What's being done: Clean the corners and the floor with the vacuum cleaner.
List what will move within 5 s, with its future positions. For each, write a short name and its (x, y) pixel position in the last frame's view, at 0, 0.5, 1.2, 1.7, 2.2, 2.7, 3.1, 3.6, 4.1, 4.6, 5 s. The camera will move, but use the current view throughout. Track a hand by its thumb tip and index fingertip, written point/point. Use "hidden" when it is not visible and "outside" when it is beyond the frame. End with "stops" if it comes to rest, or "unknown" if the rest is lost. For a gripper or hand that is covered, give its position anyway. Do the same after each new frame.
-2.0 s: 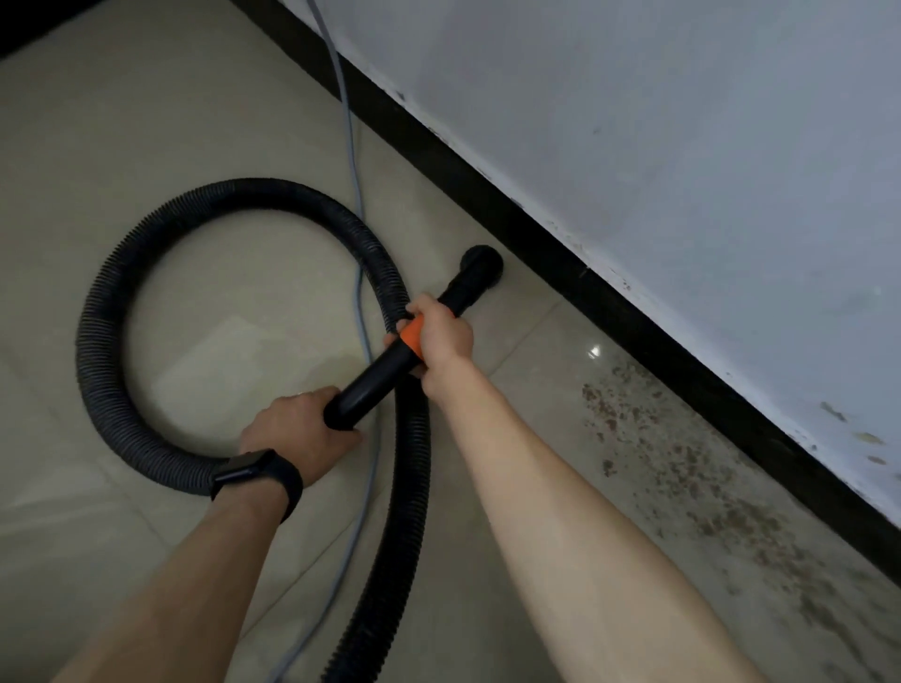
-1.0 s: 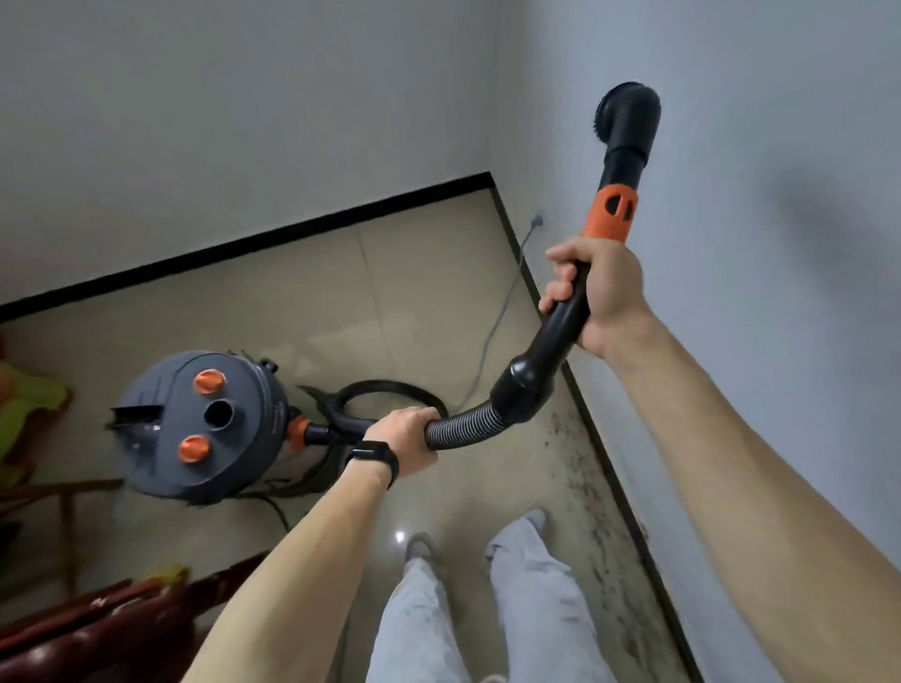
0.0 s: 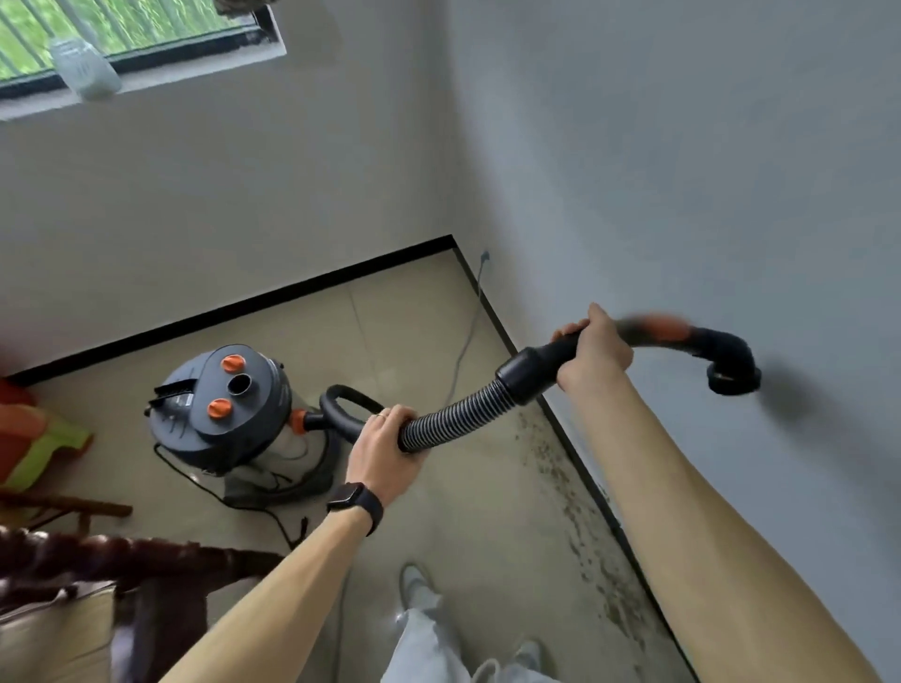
black vacuum hose with orange-trimmed handle and brush nozzle: (552, 358) (599, 302) (545, 328) (537, 381) (483, 416) (462, 443) (465, 417) (474, 455) (466, 462) (462, 455) (465, 453)
left hand: (426, 447)/(415, 426) (462, 466)/(453, 455) (467, 481)/(459, 464) (446, 474)/(432, 452) (360, 510)/(383, 494) (381, 539)/(379, 529) (452, 445)/(451, 429) (448, 471)/(451, 461) (450, 475)/(446, 469) (448, 470)/(444, 467) (448, 467)/(447, 465)
right hand: (576, 309)/(579, 320) (626, 268)/(653, 268) (556, 264)/(613, 250) (536, 354)/(561, 350) (487, 375)/(519, 383) (476, 402)/(483, 409) (474, 394)/(478, 396) (491, 437)/(491, 444) (472, 448)/(478, 449) (468, 438)/(474, 440) (473, 432)/(475, 437)

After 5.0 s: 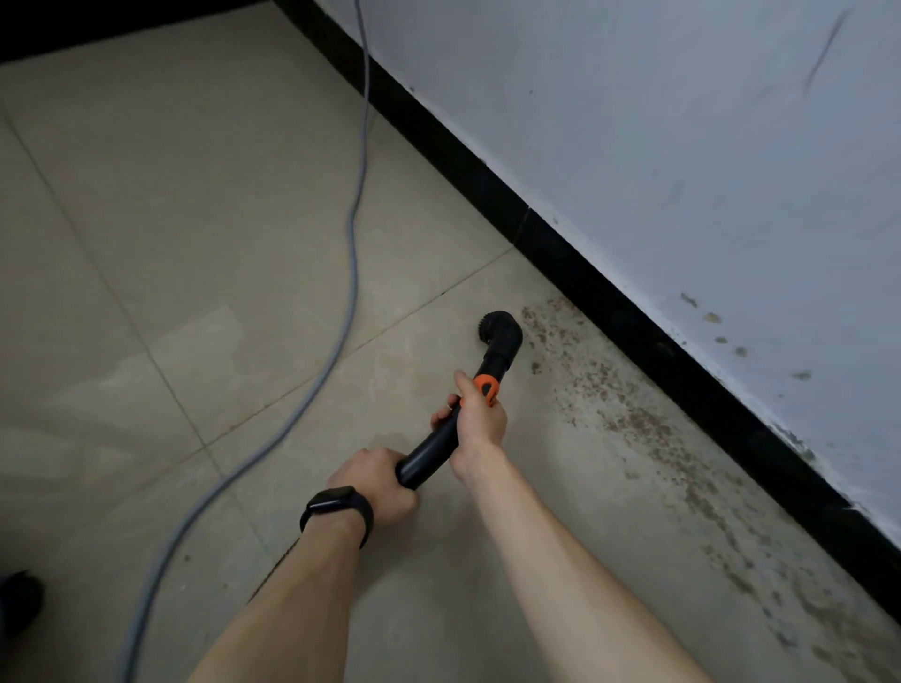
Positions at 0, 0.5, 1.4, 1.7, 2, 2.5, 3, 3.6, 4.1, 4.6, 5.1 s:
black vacuum hose with orange-trimmed handle and brush nozzle: (442, 442) (481, 417) (522, 394) (507, 397) (477, 408) (530, 508) (549, 567) (508, 513) (513, 488) (525, 467) (551, 425)
left hand: (406, 495)/(400, 491) (455, 474)/(445, 464) (501, 450)/(493, 439) (488, 467)/(481, 450) (453, 484)/(446, 468) (510, 628)/(488, 600) (526, 655)/(521, 630) (473, 580)/(469, 563) (490, 538)/(482, 520) (507, 510)/(497, 491) (538, 473)/(534, 459)
right hand: (448, 378)/(456, 392) (482, 354)/(491, 368) (524, 333)/(529, 347) (508, 336)/(513, 343) (480, 355)/(489, 356) (519, 439)/(526, 440) (536, 491)/(543, 488) (506, 458)/(515, 453) (505, 432)/(518, 441) (517, 418)/(529, 421) (540, 378)/(547, 381)

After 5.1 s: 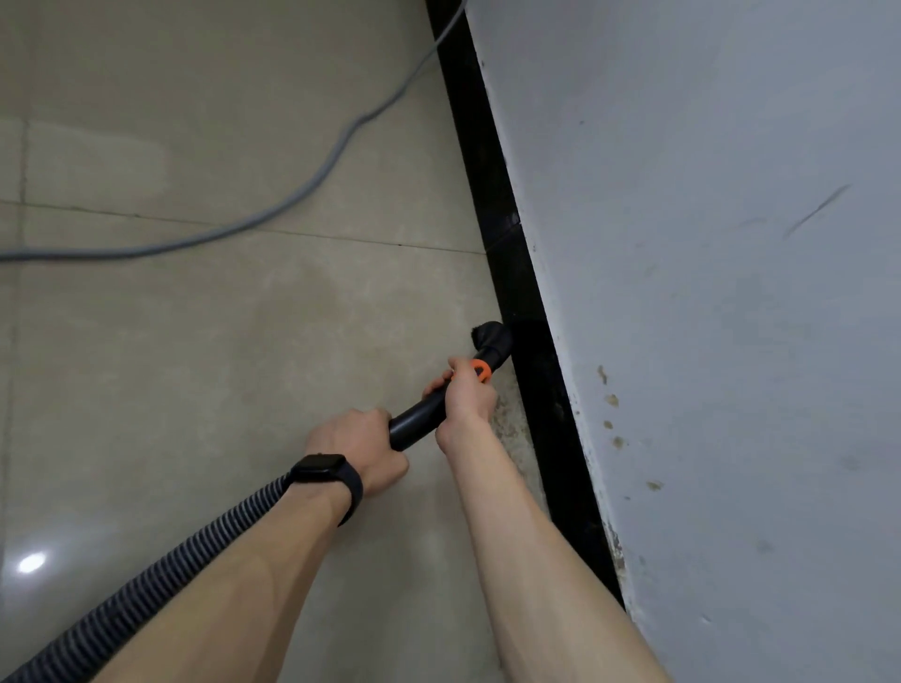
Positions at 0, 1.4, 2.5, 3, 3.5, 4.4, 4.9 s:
black vacuum hose with orange-trimmed handle and brush nozzle: (427, 414) (392, 411) (256, 530) (307, 506) (345, 460) (409, 430) (407, 402)
left hand: (387, 452)/(391, 438) (374, 476)/(368, 466) (170, 571)/(191, 543) (238, 547)/(251, 525) (297, 491)/(294, 470) (379, 460)/(377, 444) (390, 457)/(387, 442)
right hand: (443, 368)/(448, 372) (426, 358)/(440, 369) (325, 477)/(334, 483) (366, 452)/(370, 458) (411, 410)/(411, 417) (457, 377)/(451, 392) (434, 360)/(458, 375)

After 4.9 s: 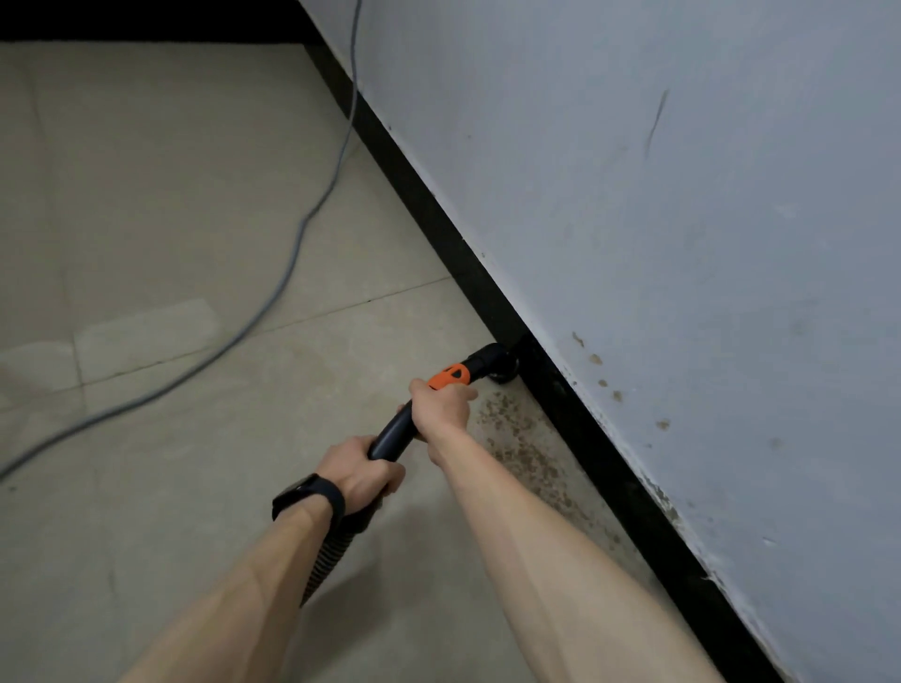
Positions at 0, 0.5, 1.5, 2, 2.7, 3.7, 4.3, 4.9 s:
black vacuum hose with orange-trimmed handle and brush nozzle: (401, 430) (394, 456) (321, 567) (369, 536) (409, 498) (320, 551) (332, 583) (368, 556)
left hand: (392, 480)/(392, 469) (371, 500)/(365, 486) (276, 616)/(275, 587) (341, 573)/(332, 547) (396, 526)/(382, 504) (277, 585)/(273, 560) (290, 610)/(283, 583) (327, 577)/(322, 558)
right hand: (416, 385)/(446, 391) (413, 415)/(440, 415) (380, 501)/(388, 512) (415, 477)/(426, 482) (457, 446)/(463, 451) (377, 488)/(389, 498) (384, 524)/(399, 526) (413, 499)/(426, 504)

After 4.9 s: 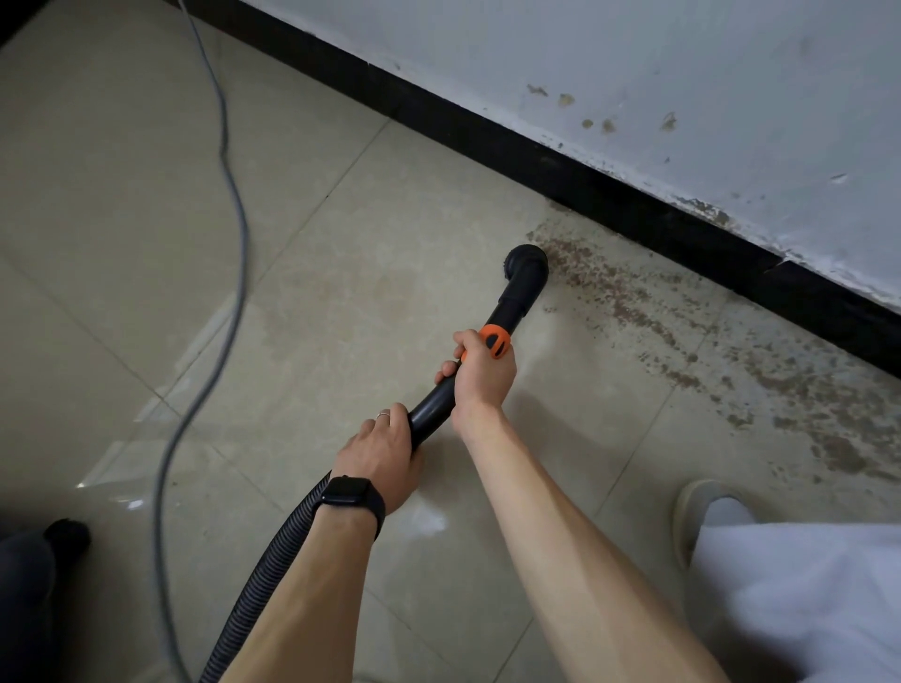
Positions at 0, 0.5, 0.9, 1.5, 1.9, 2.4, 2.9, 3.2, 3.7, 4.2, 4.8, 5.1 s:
black vacuum hose with orange-trimmed handle and brush nozzle: (439, 404) (449, 373) (469, 354) (455, 333) (442, 331) (418, 465) (441, 455) (452, 441) (466, 413) (479, 385) (497, 349) (476, 335)
left hand: (416, 434)/(404, 423) (424, 403)/(413, 395) (445, 380)/(433, 367) (437, 366)/(427, 346) (422, 379)/(414, 359) (392, 503)/(380, 473) (415, 493)/(397, 471) (425, 477)/(408, 460) (438, 447)/(420, 430) (450, 421)/(431, 403) (470, 383)/(452, 364) (455, 369)/(435, 355)
right hand: (452, 343)/(467, 341) (461, 315)/(474, 311) (490, 282)/(498, 293) (475, 258)/(486, 271) (459, 250)/(466, 259) (449, 394)/(458, 393) (469, 384)/(479, 385) (479, 368)/(489, 369) (492, 342)/(500, 342) (504, 317)/(513, 318) (525, 281)/(531, 285) (509, 268)/(515, 273)

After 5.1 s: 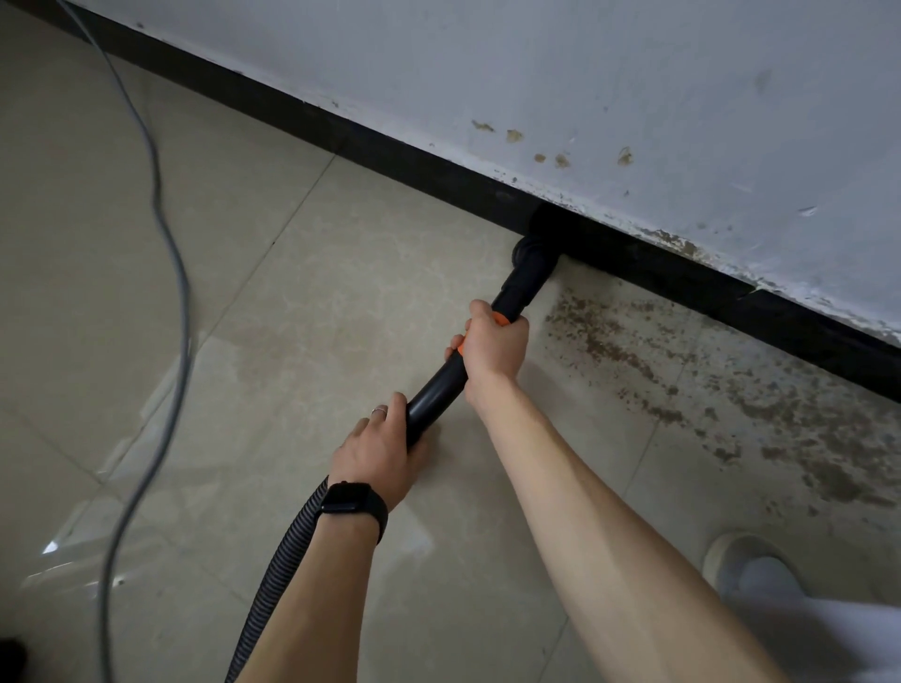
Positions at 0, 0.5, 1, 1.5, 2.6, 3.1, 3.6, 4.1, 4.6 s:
black vacuum hose with orange-trimmed handle and brush nozzle: (443, 387) (422, 395) (410, 533) (455, 535) (493, 464) (520, 433) (506, 408) (477, 415) (432, 560)
left hand: (424, 427)/(400, 414) (407, 444)/(388, 430) (382, 582)/(366, 546) (414, 591)/(399, 559) (458, 511)/(444, 487) (491, 482)/(474, 457) (471, 450)/(465, 422) (465, 473)/(443, 461) (406, 617)/(387, 574)
right hand: (473, 313)/(480, 315) (443, 313)/(454, 321) (435, 457)/(449, 455) (469, 453)/(483, 458) (506, 393)/(515, 395) (531, 362)/(541, 366) (524, 346)/(530, 346) (492, 339)/(492, 336) (463, 477)/(476, 476)

